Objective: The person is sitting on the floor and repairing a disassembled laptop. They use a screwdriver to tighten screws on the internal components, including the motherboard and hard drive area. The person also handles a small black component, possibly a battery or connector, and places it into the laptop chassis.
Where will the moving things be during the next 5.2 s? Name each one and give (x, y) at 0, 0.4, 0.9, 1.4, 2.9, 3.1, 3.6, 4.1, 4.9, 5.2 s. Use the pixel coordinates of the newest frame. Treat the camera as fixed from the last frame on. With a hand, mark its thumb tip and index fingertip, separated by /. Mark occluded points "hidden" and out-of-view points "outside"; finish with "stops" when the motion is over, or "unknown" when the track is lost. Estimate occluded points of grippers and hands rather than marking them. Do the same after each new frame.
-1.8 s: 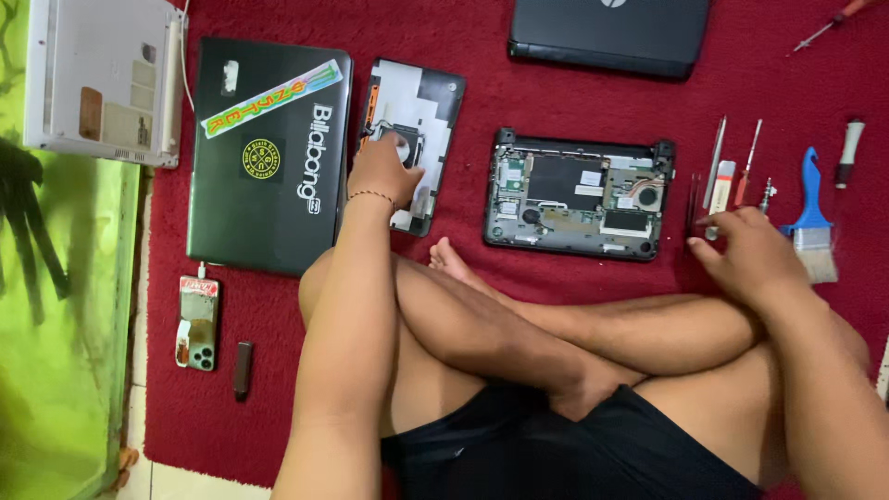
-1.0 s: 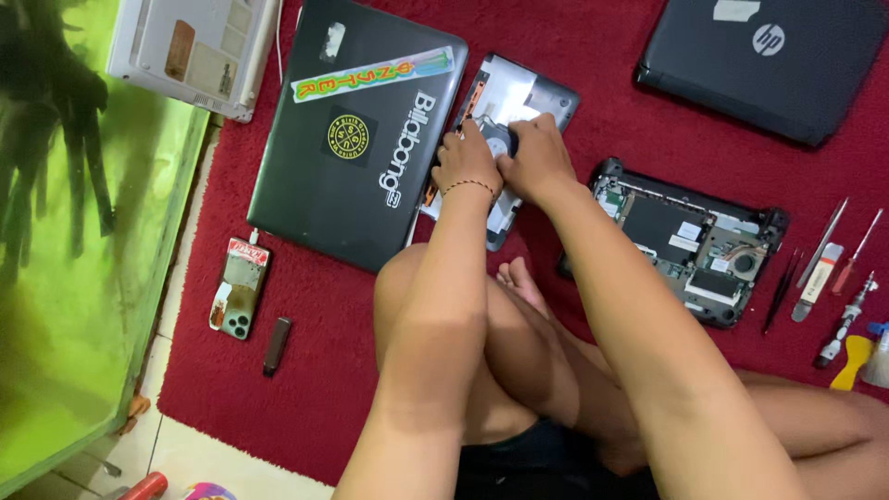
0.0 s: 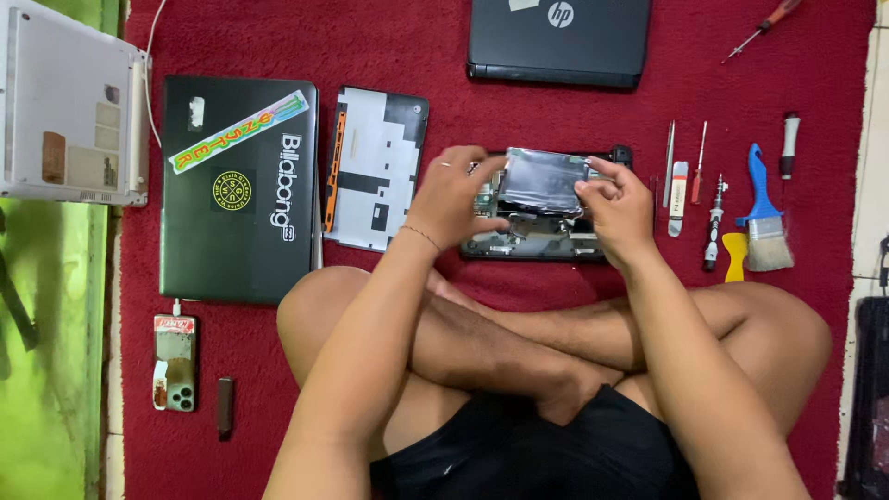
laptop hard drive in black caddy: (543, 182) (531, 192) stops
black and silver screwdriver: (715, 222) (715, 222) (715, 222) (715, 222) (715, 222) (715, 222) (715, 222) (715, 222) (722, 212) (665, 186)
left hand: (498, 226)/(506, 161) (479, 214)/(483, 182) (482, 222)/(488, 200) (487, 231)/(500, 203) (526, 260)/(544, 223) (529, 264)/(543, 224) (536, 263)/(541, 221) (536, 258)/(536, 217) (501, 209)/(501, 184) (417, 184)/(418, 179)
right hand: (581, 184)/(592, 161) (565, 192)/(576, 167) (564, 195)/(576, 176) (564, 205)/(581, 172) (560, 233)/(561, 226) (557, 231)/(560, 226) (558, 233)/(556, 227) (559, 229)/(564, 219) (716, 212)/(719, 231) (667, 201)/(665, 192)

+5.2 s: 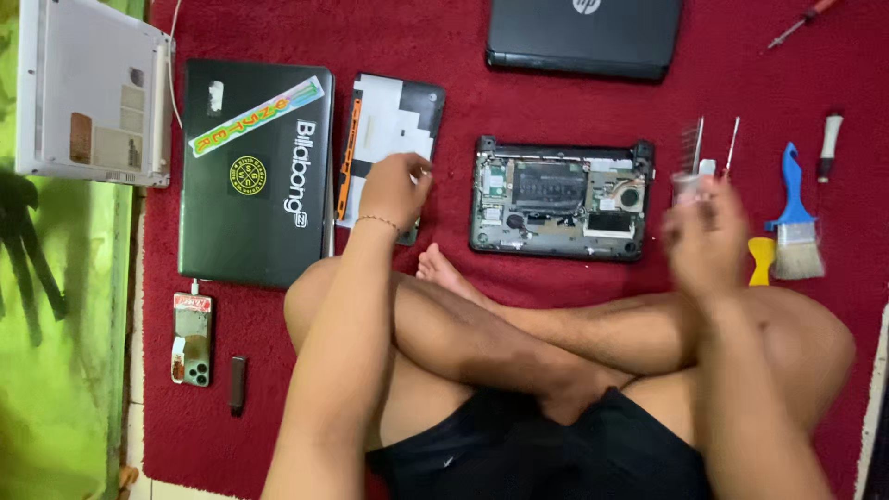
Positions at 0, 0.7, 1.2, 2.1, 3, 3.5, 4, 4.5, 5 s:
black and silver screwdriver: (690, 181) (575, 209) (581, 204) (603, 192) (646, 204) (636, 207) (667, 195) (643, 159) (633, 158)
left hand: (431, 170)/(432, 165) (448, 175)/(446, 175) (436, 177)/(441, 174) (468, 157)/(465, 161) (545, 182)/(551, 188) (547, 191)/(550, 193) (552, 199)/(553, 185) (575, 220)/(580, 174) (575, 222)/(580, 175)
right hand: (691, 196)/(690, 186) (577, 224)/(581, 210) (583, 221)/(588, 205) (613, 212)/(618, 193) (651, 198)/(674, 200) (642, 202)/(665, 201) (668, 192)/(695, 190) (647, 161)/(662, 152) (640, 160)/(654, 151)

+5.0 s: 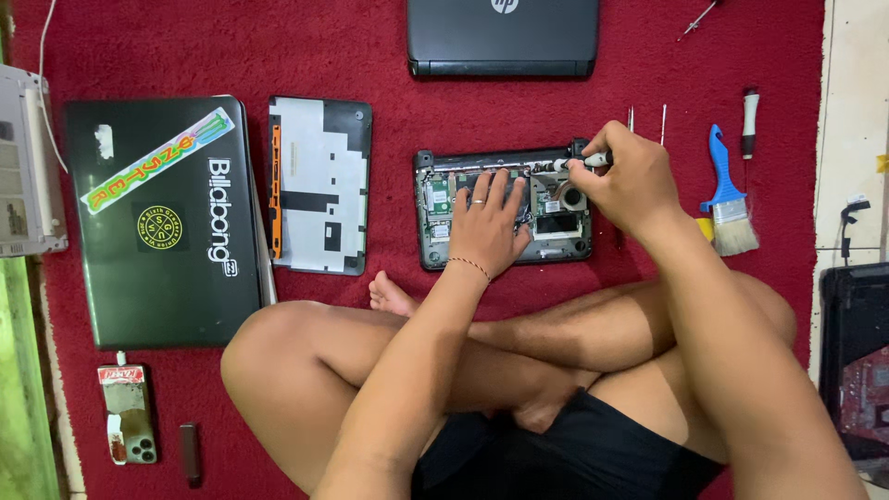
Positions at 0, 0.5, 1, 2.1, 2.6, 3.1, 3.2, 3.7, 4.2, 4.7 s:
black and silver screwdriver: (569, 164) (556, 169) (548, 162) (541, 167) (529, 170) (537, 168) (532, 158) (531, 169) (533, 156) (529, 159)
left hand: (523, 229)/(521, 182) (523, 230)/(521, 182) (522, 231)/(519, 178) (521, 231)/(523, 176) (531, 202)/(490, 129) (559, 182)/(542, 81) (546, 169)/(542, 91) (543, 166)/(536, 84) (543, 168)/(549, 114) (544, 164)/(543, 99)
right hand: (577, 164)/(589, 154) (553, 171)/(563, 162) (558, 168)/(580, 143) (543, 162)/(573, 142) (539, 166)/(567, 148) (535, 155)/(559, 136) (540, 143)/(567, 134) (534, 148)/(553, 126) (544, 161)/(549, 127) (537, 145)/(561, 125)

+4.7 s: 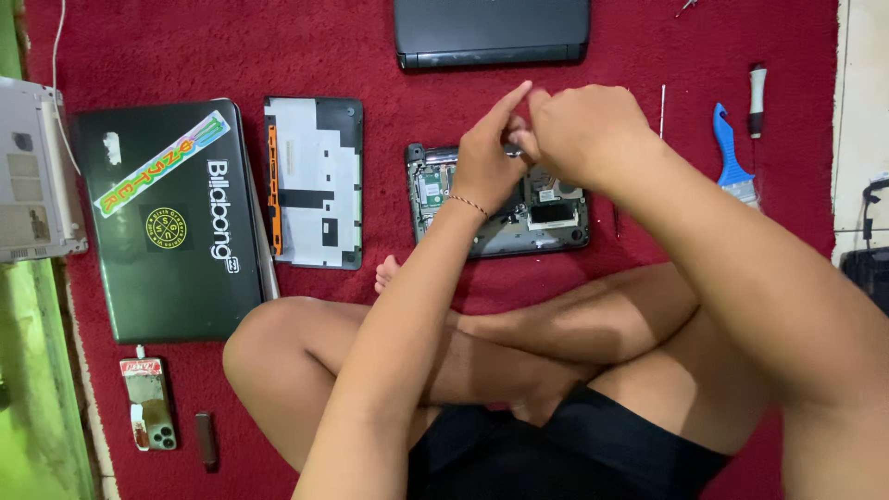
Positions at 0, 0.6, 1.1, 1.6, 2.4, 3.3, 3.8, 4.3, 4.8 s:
black and silver screwdriver: (515, 147) (519, 149) (536, 149) (536, 157) (551, 225) (577, 215) (577, 221) stops
left hand: (533, 152)/(527, 86) (542, 157)/(525, 89) (431, 176)/(427, 135) (361, 208)/(364, 200) (387, 201)/(383, 193) (485, 214)/(486, 198) (491, 222)/(495, 205) (497, 227)/(499, 211) (497, 227)/(499, 210)
right hand: (520, 133)/(547, 112) (512, 137)/(548, 120) (545, 164)/(553, 135) (538, 169)/(560, 153) (557, 226)/(564, 213) (594, 212)/(611, 208) (584, 219)/(607, 213) (587, 221)/(608, 216) (590, 220)/(614, 217)

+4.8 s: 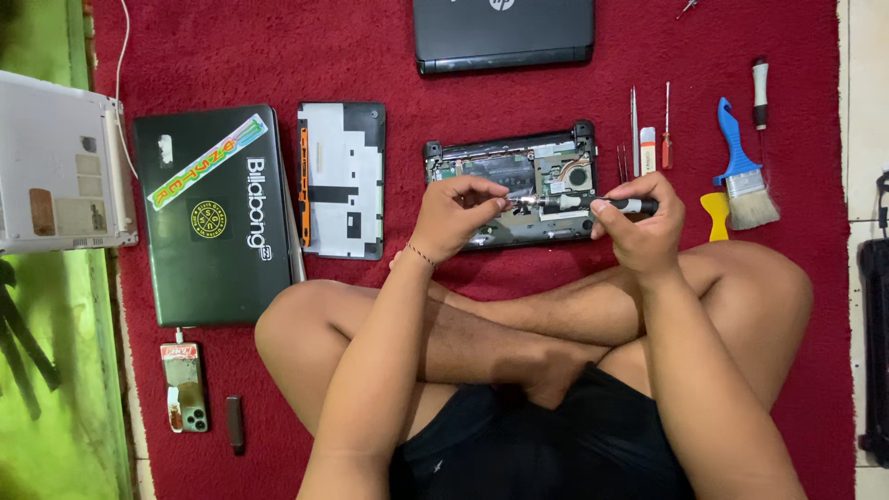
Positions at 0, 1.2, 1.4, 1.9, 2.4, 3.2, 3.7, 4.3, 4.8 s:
black and silver screwdriver: (585, 203) (608, 196) (602, 185) (580, 188) (570, 193) (557, 191) (551, 185) (530, 190) (538, 171)
left hand: (506, 205)/(507, 188) (503, 205)/(511, 182) (517, 218)/(515, 201) (526, 201)/(525, 201) (524, 206)/(523, 205) (522, 210)/(524, 205) (519, 210)/(526, 201) (540, 200)/(534, 136) (549, 192)/(560, 130)
right hand: (594, 198)/(616, 195) (618, 193)/(645, 193) (616, 186)/(633, 181) (588, 190)/(599, 182) (576, 193)/(584, 184) (567, 199)/(573, 188) (552, 202)/(569, 177) (537, 189)/(564, 180) (537, 182)/(559, 157)

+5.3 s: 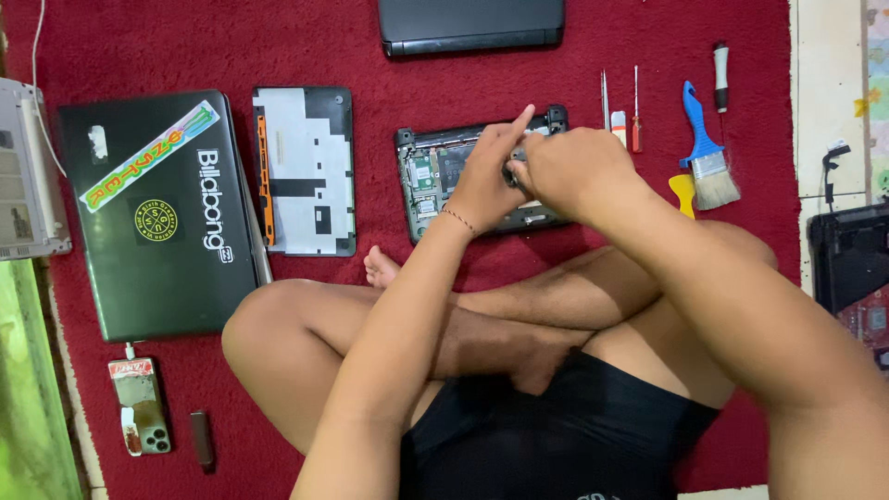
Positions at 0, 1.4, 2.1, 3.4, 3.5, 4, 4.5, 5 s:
black and silver screwdriver: (515, 164) (511, 164) (515, 179) (560, 178) (561, 178) (562, 180) (560, 182) (549, 184)
left hand: (537, 184)/(533, 109) (533, 186)/(529, 104) (490, 195)/(497, 157) (373, 182)/(362, 182) (373, 180)/(366, 186) (369, 180)/(366, 185) (374, 177)/(370, 174) (404, 164)/(411, 154)
right hand: (523, 166)/(546, 155) (521, 168)/(532, 151) (530, 184)/(537, 160) (567, 175)/(581, 176) (565, 175)/(580, 172) (565, 176)/(580, 173) (564, 178)/(577, 175) (559, 186)/(573, 179)

